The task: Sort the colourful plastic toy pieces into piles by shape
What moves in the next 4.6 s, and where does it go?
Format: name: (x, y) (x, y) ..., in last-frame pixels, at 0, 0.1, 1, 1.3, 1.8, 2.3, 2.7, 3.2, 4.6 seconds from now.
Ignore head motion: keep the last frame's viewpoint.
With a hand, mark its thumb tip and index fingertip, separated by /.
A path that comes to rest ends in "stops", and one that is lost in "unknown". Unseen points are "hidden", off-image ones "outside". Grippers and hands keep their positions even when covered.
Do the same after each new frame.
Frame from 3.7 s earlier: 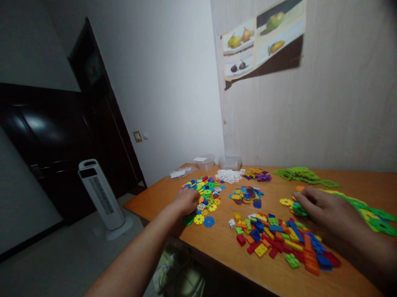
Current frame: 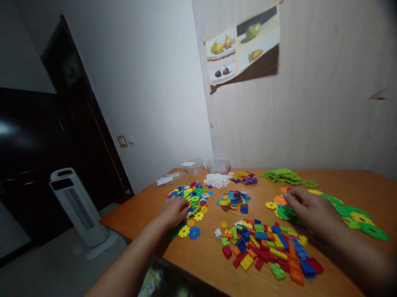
white lattice piece: (188, 216) (188, 216) (188, 216) (189, 215) (190, 214) (190, 213) (191, 191) (207, 175) hidden
left hand: (187, 209)/(188, 210) (187, 205)/(188, 209) (250, 205)/(250, 204) (216, 198)/(216, 200) (190, 219)/(190, 217) (188, 213)/(188, 218) (193, 199)/(195, 199) (213, 179)/(208, 180) unknown
right hand: (284, 197)/(289, 204) (283, 196)/(288, 205) (281, 192)/(286, 204) (309, 192)/(318, 204) (303, 190)/(310, 201) (298, 191)/(303, 201) (286, 192)/(290, 200) (285, 193)/(289, 199) (282, 195)/(288, 203)

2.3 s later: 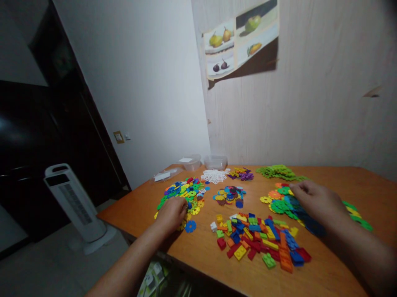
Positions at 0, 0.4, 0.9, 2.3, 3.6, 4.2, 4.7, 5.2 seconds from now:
white lattice piece: (187, 208) (188, 186) (204, 171) hidden hidden hidden hidden hidden
small orange brick: hidden hidden hidden hidden hidden (226, 207) (215, 213) (215, 213)
left hand: (184, 208)/(185, 213) (189, 194)/(191, 194) (210, 175)/(205, 176) unknown
right hand: (291, 186)/(295, 196) (280, 187)/(283, 195) (279, 188)/(282, 194) (276, 190)/(281, 198) (277, 189)/(283, 198) stops

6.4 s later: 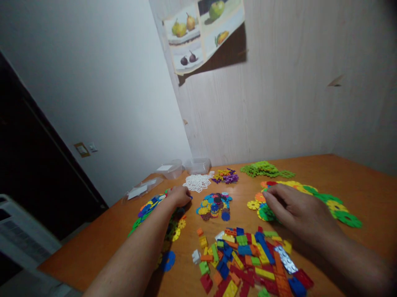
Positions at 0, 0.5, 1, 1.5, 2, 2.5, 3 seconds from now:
small dark blue disc: (190, 198) (199, 195) hidden hidden hidden hidden hidden
left hand: (190, 201)/(190, 199) (196, 194)/(196, 194) (182, 197)/(182, 196) (188, 198)/(187, 201) (203, 196)/(204, 196) (265, 231)/(271, 235) (257, 233)/(262, 236)
right hand: (265, 196)/(272, 203) (264, 196)/(272, 204) (265, 196)/(272, 205) (265, 196)/(271, 204) (277, 187)/(277, 190) (280, 184)/(279, 189) (286, 182)/(289, 190)

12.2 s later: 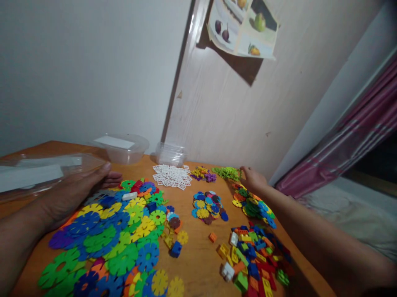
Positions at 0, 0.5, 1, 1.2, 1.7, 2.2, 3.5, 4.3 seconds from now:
small blue brick: (176, 248) (176, 248) (176, 248) (176, 248) (176, 248) (214, 217) hidden hidden
small brown disc: (174, 223) (174, 223) (174, 223) (174, 223) (174, 223) (174, 223) (174, 223) (199, 202)

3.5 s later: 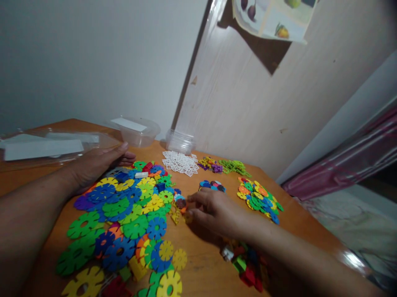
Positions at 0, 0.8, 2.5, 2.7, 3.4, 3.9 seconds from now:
small brown disc: (181, 203) (205, 188) hidden hidden hidden hidden
small yellow disc: (189, 218) (189, 218) (220, 184) hidden hidden hidden
small orange brick: (184, 210) (184, 210) (184, 210) (184, 210) (184, 211) (220, 212)
right hand: (193, 213)/(187, 209) (206, 192)/(206, 189) (218, 179)/(223, 182) (218, 181)/(221, 182) (191, 215)/(189, 212) (226, 216)/(227, 215)

